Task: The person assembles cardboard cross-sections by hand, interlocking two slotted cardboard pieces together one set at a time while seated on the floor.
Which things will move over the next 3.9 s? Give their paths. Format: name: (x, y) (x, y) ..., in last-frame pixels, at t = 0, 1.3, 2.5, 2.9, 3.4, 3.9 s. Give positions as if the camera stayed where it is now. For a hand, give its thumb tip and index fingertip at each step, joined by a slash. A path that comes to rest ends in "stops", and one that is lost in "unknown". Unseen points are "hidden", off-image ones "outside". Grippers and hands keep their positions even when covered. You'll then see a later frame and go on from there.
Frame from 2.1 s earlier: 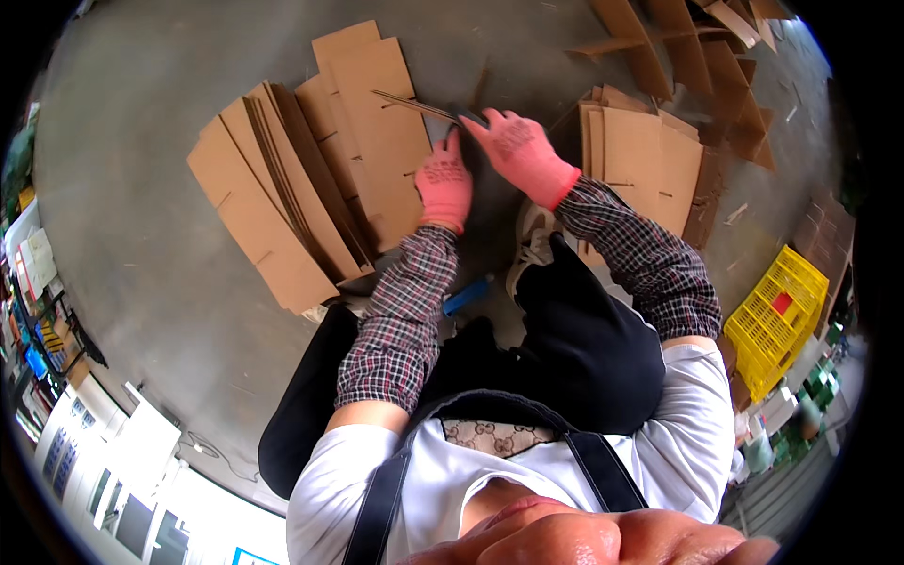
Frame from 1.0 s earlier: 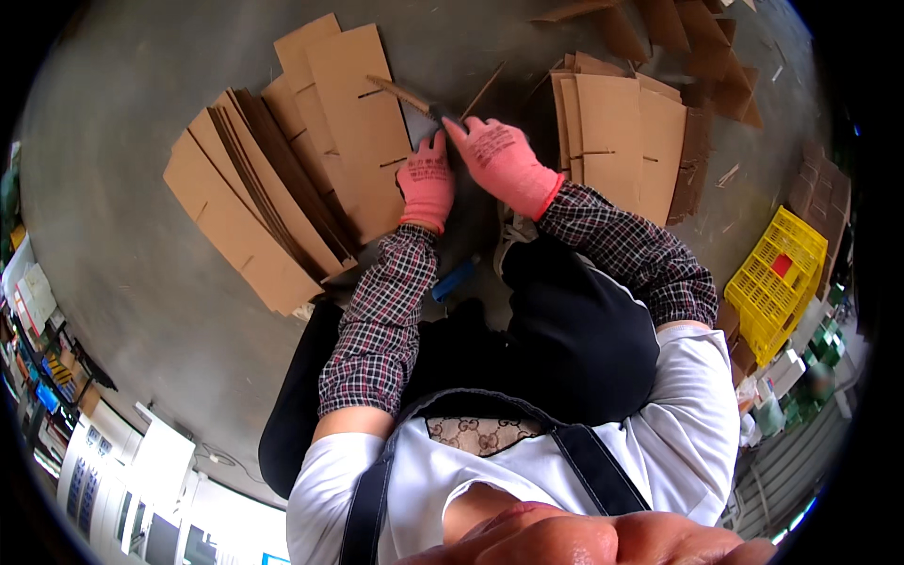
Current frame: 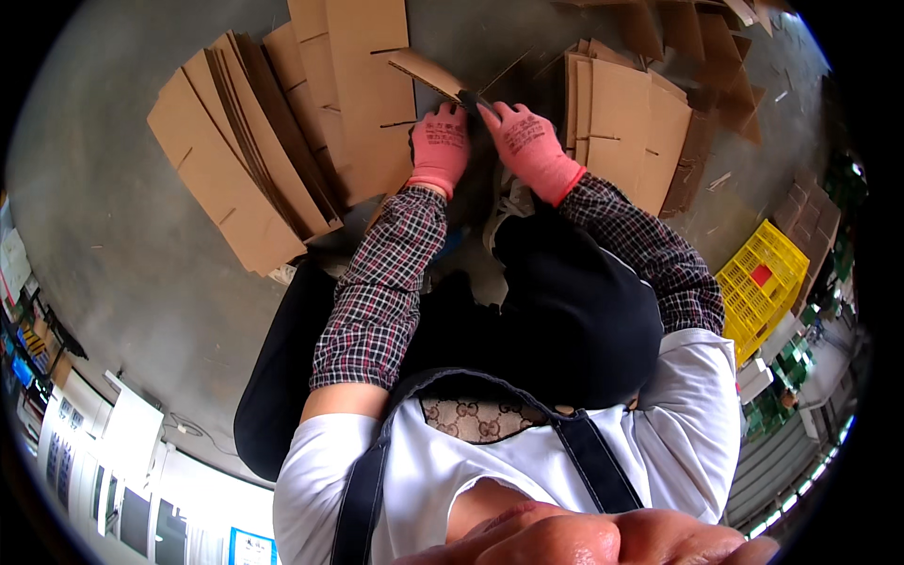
short slotted cardboard piece: (619, 130) (505, 46) hidden hidden hidden hidden
long slotted cardboard strip: (373, 88) (373, 88) (341, 87) (382, 82) (464, 127) (446, 114)
short slotted cardboard piece: hidden hidden (618, 148) (609, 137) (555, 108) (482, 117)
left hand: (459, 129)/(457, 113) (463, 130)/(449, 107) (406, 113)/(348, 99) (373, 97)/(332, 84) (425, 127)/(426, 109) (453, 117)/(423, 89)
right hand: (502, 133)/(480, 100) (550, 110)/(552, 68) unknown

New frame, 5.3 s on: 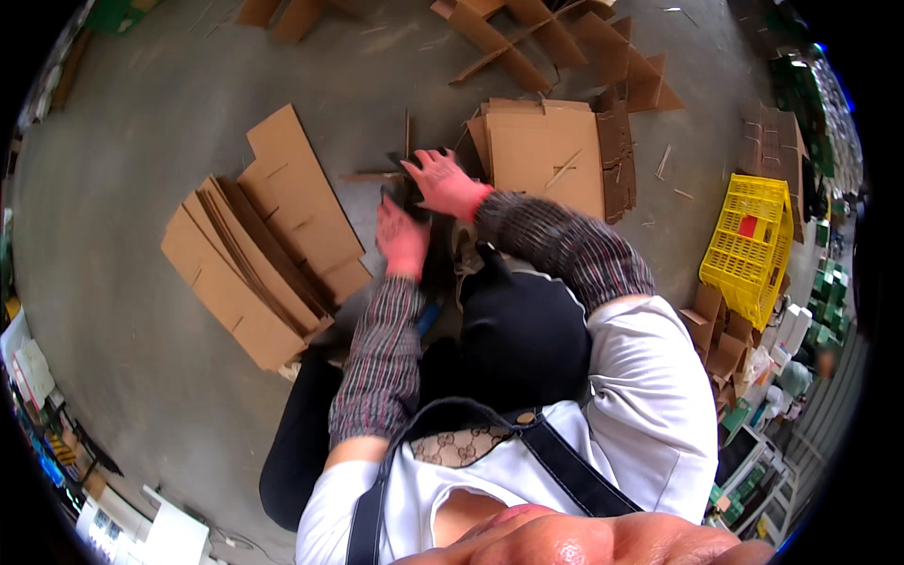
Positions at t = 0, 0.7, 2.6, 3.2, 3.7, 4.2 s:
long slotted cardboard strip: (410, 191) (383, 195) (392, 143) hidden hidden hidden
short slotted cardboard piece: (403, 175) (378, 137) (397, 100) hidden hidden hidden
short slotted cardboard piece: (523, 155) (446, 150) (364, 179) hidden hidden hidden
long slotted cardboard strip: (308, 195) (308, 195) (306, 186) (357, 212) (360, 175) (358, 190)
short slotted cardboard piece: hidden hidden (506, 151) (506, 151) (450, 195) (367, 117)
left hand: (417, 216)/(390, 199) (388, 222)/(370, 210) (322, 216)/(280, 217) (346, 243)/(337, 232) (365, 203)/(341, 184) (362, 204)/(341, 179)
right hand: (425, 198)/(413, 158) (480, 170)/(477, 140) (396, 207)/(391, 173) (517, 161)/(558, 126) (477, 228)/(492, 186) (445, 174)/(433, 142)

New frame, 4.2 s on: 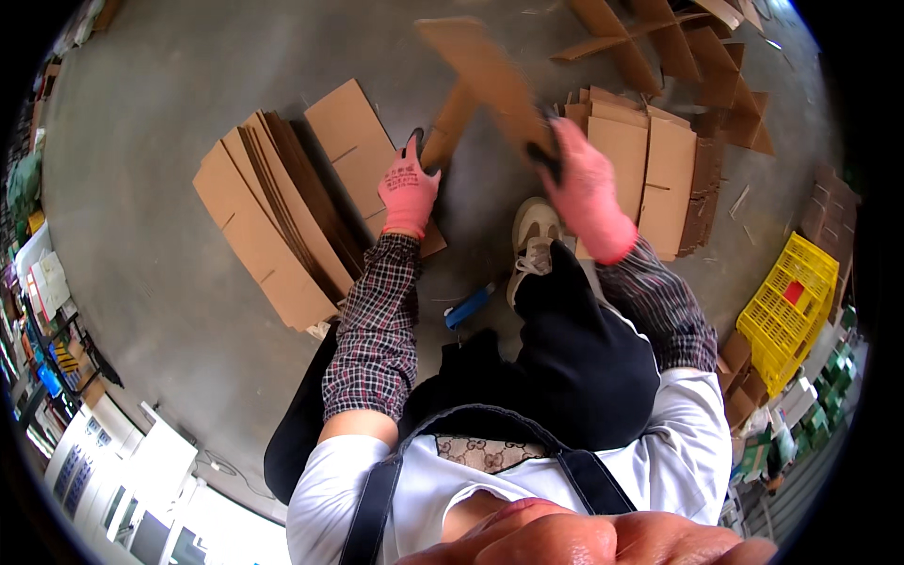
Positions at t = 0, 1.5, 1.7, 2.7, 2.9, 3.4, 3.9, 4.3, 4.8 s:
long slotted cardboard strip: (435, 153) (464, 146) (466, 150) (447, 151) (462, 162) (426, 175) (468, 143) outside outside
short slotted cardboard piece: (492, 88) (468, 132) (473, 135) (475, 96) (491, 101) (460, 109) (484, 106) outside hidden
short slotted cardboard piece: (616, 162) (616, 162) (616, 162) (434, 190) (449, 201) (396, 162) (438, 158) (320, 54) hidden
long slotted cardboard strip: (362, 158) (362, 158) (362, 158) (362, 158) (362, 158) (362, 158) (362, 158) (362, 158) (380, 171)
left hand: (435, 168)/(418, 135) (444, 176)/(444, 142) (451, 183)/(438, 147) (449, 192)/(437, 171) (459, 196)/(449, 182) (446, 190)/(437, 174) (470, 205)/(456, 179) (295, 93)/(269, 78) (388, 188)/(333, 185)
right hand: (543, 164)/(538, 125) (487, 158)/(460, 136) (486, 179)/(478, 140) (461, 209)/(436, 183) (459, 227)/(431, 200) (433, 174)/(420, 133) (449, 160)/(439, 135) (591, 185)/(599, 153) (583, 202)/(622, 166)

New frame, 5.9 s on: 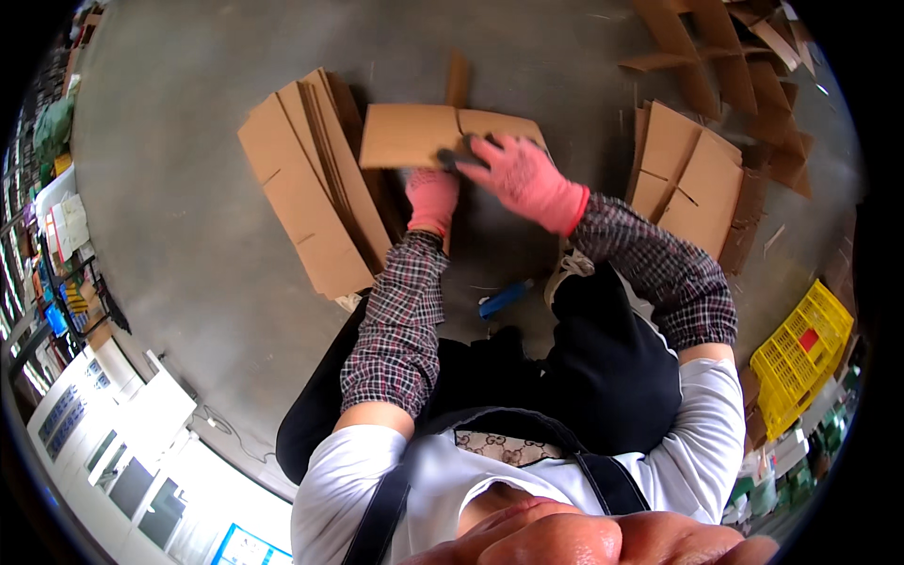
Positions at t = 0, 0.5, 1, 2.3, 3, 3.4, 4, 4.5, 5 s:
long slotted cardboard strip: (452, 162) (453, 164) (466, 160) (489, 150) outside stops
short slotted cardboard piece: (452, 137) (442, 136) (465, 140) (498, 100) outside stops
short slotted cardboard piece: (664, 162) (664, 162) (664, 162) (470, 174) hidden hidden hidden hidden hidden
long slotted cardboard strip: (299, 205) (299, 205) (299, 205) (299, 205) (303, 176) (275, 194) (487, 147) (502, 158) (505, 141)
short slotted cardboard piece: hidden (710, 204) (710, 204) (710, 204) (710, 211) (686, 198) (642, 154) (515, 126) (513, 125)
left hand: (453, 168)/(443, 152) (465, 178)/(446, 144) (458, 179)/(440, 149) (481, 216)/(466, 188) (341, 125)/(287, 115) (267, 193)/(249, 192) (484, 165)/(477, 135) (500, 174)/(492, 148) (500, 164)/(483, 146)
right hand: (494, 174)/(464, 157) (489, 149)/(455, 127) (646, 183)/(691, 169) (500, 200)/(467, 171) (672, 208)/(718, 202) (658, 219)/(688, 199) (661, 192)/(673, 163) (512, 137)/(501, 109) (484, 133)/(484, 105)

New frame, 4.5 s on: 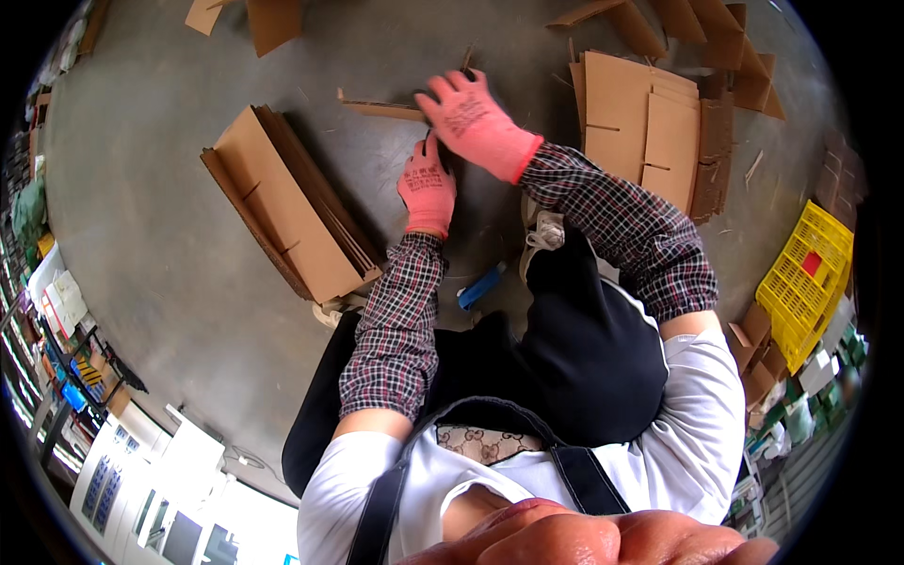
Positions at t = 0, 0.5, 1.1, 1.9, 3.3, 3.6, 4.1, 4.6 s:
long slotted cardboard strip: (438, 148) (438, 131) (423, 163) (434, 137) (370, 75) hidden hidden hidden
short slotted cardboard piece: (431, 116) (432, 115) (436, 119) (449, 74) (362, 53) hidden hidden hidden
short slotted cardboard piece: (671, 153) (671, 153) (622, 161) (404, 194) (358, 165) hidden hidden hidden
long slotted cardboard strip: hidden hidden hidden hidden (244, 233) (244, 233) (225, 221) (405, 143)
short slotted cardboard piece: hidden hidden hidden (604, 126) (604, 126) (604, 126) (556, 138) (460, 93)
left hand: (441, 165)/(427, 142) (438, 155)/(418, 141) (412, 213)/(388, 193) (439, 184)/(423, 169) (369, 198)/(341, 179) (140, 55)/(132, 39) (214, 203)/(200, 206) (413, 159)/(388, 147)
right hand: (435, 127)/(418, 102) (409, 130)/(403, 102) (609, 186)/(650, 158) (429, 221)/(401, 195) (461, 148)/(443, 109) (592, 119)/(622, 88) (575, 176)/(603, 137) (525, 159)/(529, 113)

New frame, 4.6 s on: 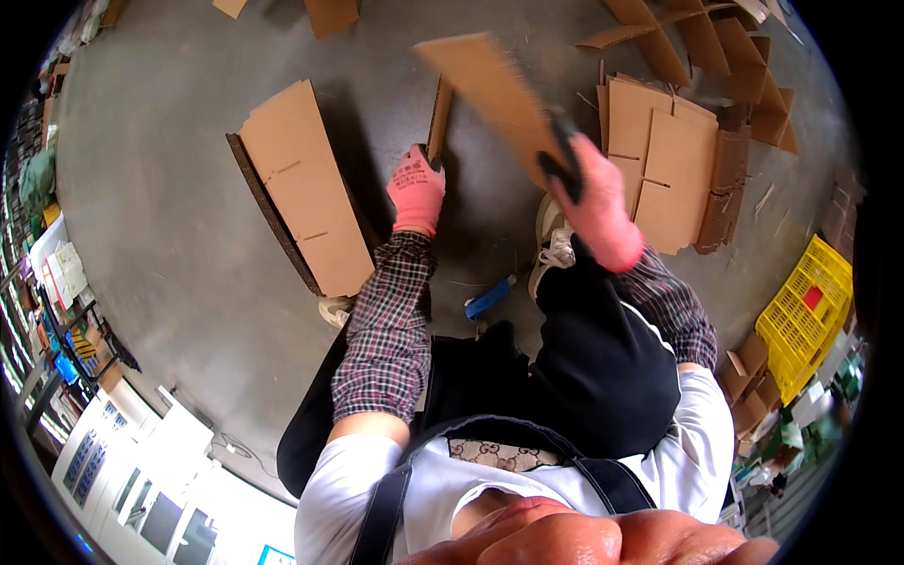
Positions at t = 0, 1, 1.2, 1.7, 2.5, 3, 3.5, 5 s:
long slotted cardboard strip: (434, 148) (452, 170) (484, 165) (505, 174) (456, 157) (465, 146) (473, 149) hidden
short slotted cardboard piece: (497, 106) (533, 111) (463, 157) (495, 162) (461, 103) (466, 86) (476, 89) hidden
short slotted cardboard piece: (675, 181) (675, 181) (675, 181) (675, 181) (670, 195) (443, 206) (444, 185) hidden
short slotted cardboard piece: hidden hidden hidden hidden hidden (632, 159) (632, 159) (569, 152)
left hand: (441, 165)/(416, 150) (454, 161)/(439, 151) (490, 174)/(479, 161) (505, 189)/(493, 172) (460, 195)/(419, 169) (473, 212)/(462, 198) (479, 205)/(465, 187) (303, 210)/(261, 221)
right hand: (554, 179)/(564, 134) (568, 164)/(573, 119) (518, 205)/(490, 182) (527, 192)/(502, 163) (653, 195)/(697, 184) (478, 231)/(452, 203) (480, 193)/(453, 169) (581, 207)/(601, 168)

